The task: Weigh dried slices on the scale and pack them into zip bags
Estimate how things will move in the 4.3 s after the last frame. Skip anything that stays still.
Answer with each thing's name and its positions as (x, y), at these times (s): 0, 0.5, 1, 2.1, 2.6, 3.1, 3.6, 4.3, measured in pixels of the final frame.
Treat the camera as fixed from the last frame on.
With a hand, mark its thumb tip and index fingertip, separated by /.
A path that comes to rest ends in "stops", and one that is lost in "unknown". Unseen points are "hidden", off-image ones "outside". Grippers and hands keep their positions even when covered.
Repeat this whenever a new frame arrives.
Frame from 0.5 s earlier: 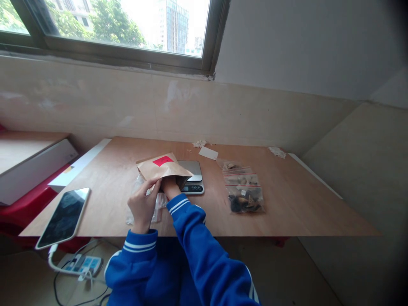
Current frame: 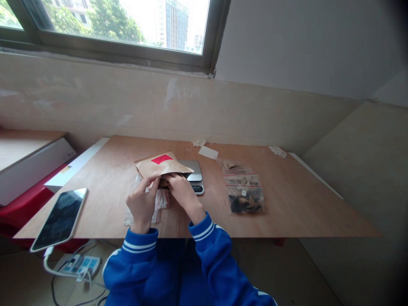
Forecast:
bunch of brown dried slices: hidden (175, 179) (188, 165) (188, 166) (190, 166) (187, 167) (186, 168) (188, 164)
left hand: (158, 178)/(158, 176) (158, 172)/(158, 171) (159, 162)/(158, 163) (154, 161)/(153, 161) (155, 161)/(154, 162) (154, 161)/(153, 162) (154, 162)/(152, 163) (154, 166)/(153, 165)
right hand: (169, 181)/(159, 178) (178, 181)/(164, 176) (193, 173)/(187, 173) (196, 165)/(194, 165) (188, 172)/(192, 164) (185, 171)/(185, 168) (187, 167)/(184, 167) (164, 171)/(157, 172)

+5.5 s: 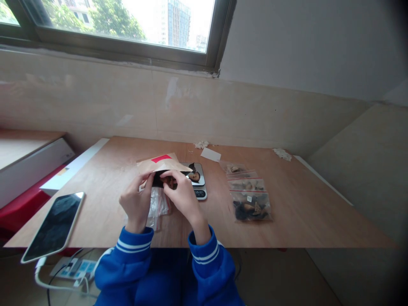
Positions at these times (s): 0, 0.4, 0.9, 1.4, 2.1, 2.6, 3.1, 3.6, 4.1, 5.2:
left hand: (151, 175)/(150, 173) (150, 170)/(148, 170) (150, 171)/(149, 170) (151, 172)/(150, 170) (153, 183)/(151, 180) (152, 180)/(150, 178) (154, 177)/(152, 175) (149, 165)/(148, 165) stops
right hand: (166, 183)/(158, 178) (193, 179)/(192, 176) (188, 180)/(181, 178) (191, 184)/(183, 180) (147, 172)/(146, 170) (160, 181)/(153, 173) (171, 184)/(161, 180) (204, 171)/(201, 168) (200, 167)/(196, 164) (205, 178)/(203, 176)

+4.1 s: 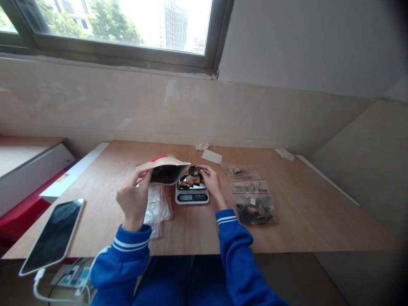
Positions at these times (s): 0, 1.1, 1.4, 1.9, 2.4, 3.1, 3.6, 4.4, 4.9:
brown paper pouch with red label: (163, 169) (164, 170) (164, 170) (164, 170) (164, 170) (164, 170) (163, 167) (154, 152) (153, 149)
dark dried slice: hidden (202, 183) (203, 185) (205, 196) (210, 182) (199, 173) (165, 176) hidden hidden
left hand: (150, 171)/(149, 170) (151, 172)/(149, 171) (150, 173)/(148, 172) (151, 173)/(149, 173) (151, 174)/(149, 173) (152, 175)/(151, 175) (154, 176)/(153, 173) (134, 145)/(128, 143) (161, 200)/(155, 206)
right hand: (201, 170)/(198, 167) (207, 181)/(205, 178) (211, 181)/(210, 176) (203, 191)/(203, 185) (208, 180)/(210, 180) (203, 175)/(197, 174) (169, 180)/(159, 183) (210, 178)/(203, 177) (215, 199)/(210, 199)

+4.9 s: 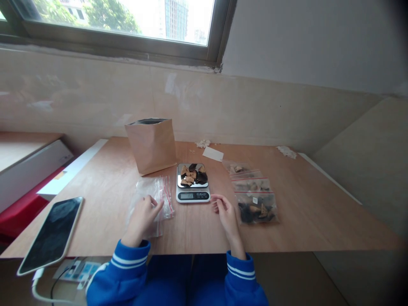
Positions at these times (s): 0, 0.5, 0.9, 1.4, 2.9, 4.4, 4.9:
clear zip bag: (155, 200) (158, 204) (158, 201) (166, 194) (168, 186) (172, 190) (173, 188)
bunch of brown dried slices: (193, 175) (193, 175) (193, 175) (193, 175) (183, 173) (179, 174) (186, 171)
left hand: (161, 199)/(155, 204) (169, 198)/(165, 207) (168, 193)/(165, 201) (155, 186)/(154, 198) (158, 185)/(160, 195) (164, 190)/(165, 197) (165, 189)/(165, 197)
right hand: (216, 198)/(211, 197) (185, 206)/(179, 205) (171, 199)/(168, 202) (185, 189)/(185, 196) (184, 177)/(179, 176) (184, 171)/(182, 181) (188, 174)/(188, 167)

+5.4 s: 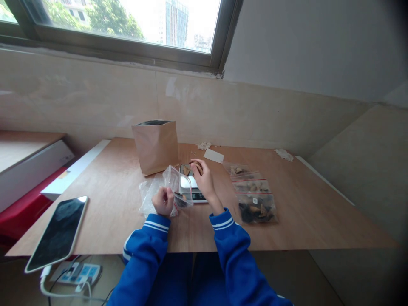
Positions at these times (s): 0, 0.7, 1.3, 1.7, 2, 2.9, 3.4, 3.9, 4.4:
clear zip bag: (177, 189) (174, 186) (173, 186) (171, 188) (171, 188) (170, 187) (184, 197) (197, 205) (197, 205)
bunch of brown dried slices: (189, 168) (176, 192) (176, 192) (174, 194) (175, 195) (173, 194) (185, 200) (197, 209) (197, 210)
left hand: (169, 189)/(170, 197) (165, 185)/(167, 194) (163, 185)/(165, 193) (158, 183)/(162, 192) (158, 183)/(162, 192) (158, 182)/(162, 191) (166, 190)/(166, 190) (182, 192)/(183, 194) (181, 194)/(180, 193)
right hand: (192, 165)/(190, 162) (183, 163)/(176, 161) (185, 168)/(183, 162) (172, 168)/(167, 162) (203, 176)/(199, 170) (176, 182)/(178, 170) (198, 187)/(190, 187) (217, 192)/(208, 193) (217, 193)/(214, 194)

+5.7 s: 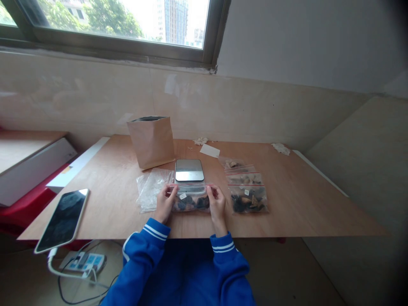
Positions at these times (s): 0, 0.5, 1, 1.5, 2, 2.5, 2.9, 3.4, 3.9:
clear zip bag: (192, 199) (191, 199) (190, 200) (185, 200) (186, 198) (189, 200) (193, 202) (200, 199) (218, 165)
bunch of brown dried slices: (192, 203) (191, 203) (190, 203) (185, 203) (186, 201) (189, 202) (193, 204) (201, 201) (218, 167)
left hand: (178, 187)/(178, 187) (181, 190)/(181, 189) (182, 191)/(182, 190) (180, 194)/(182, 192) (179, 192)/(180, 190) (179, 192)/(181, 191) (179, 192)/(182, 193) (178, 191)/(185, 194) (178, 193)/(183, 202)
right hand: (209, 187)/(207, 188) (206, 188)/(204, 190) (202, 188)/(204, 178) (188, 189)/(186, 195) (191, 188)/(190, 193) (200, 191)/(196, 195) (208, 190)/(204, 194) (222, 181)/(218, 186) (229, 148)/(229, 154)

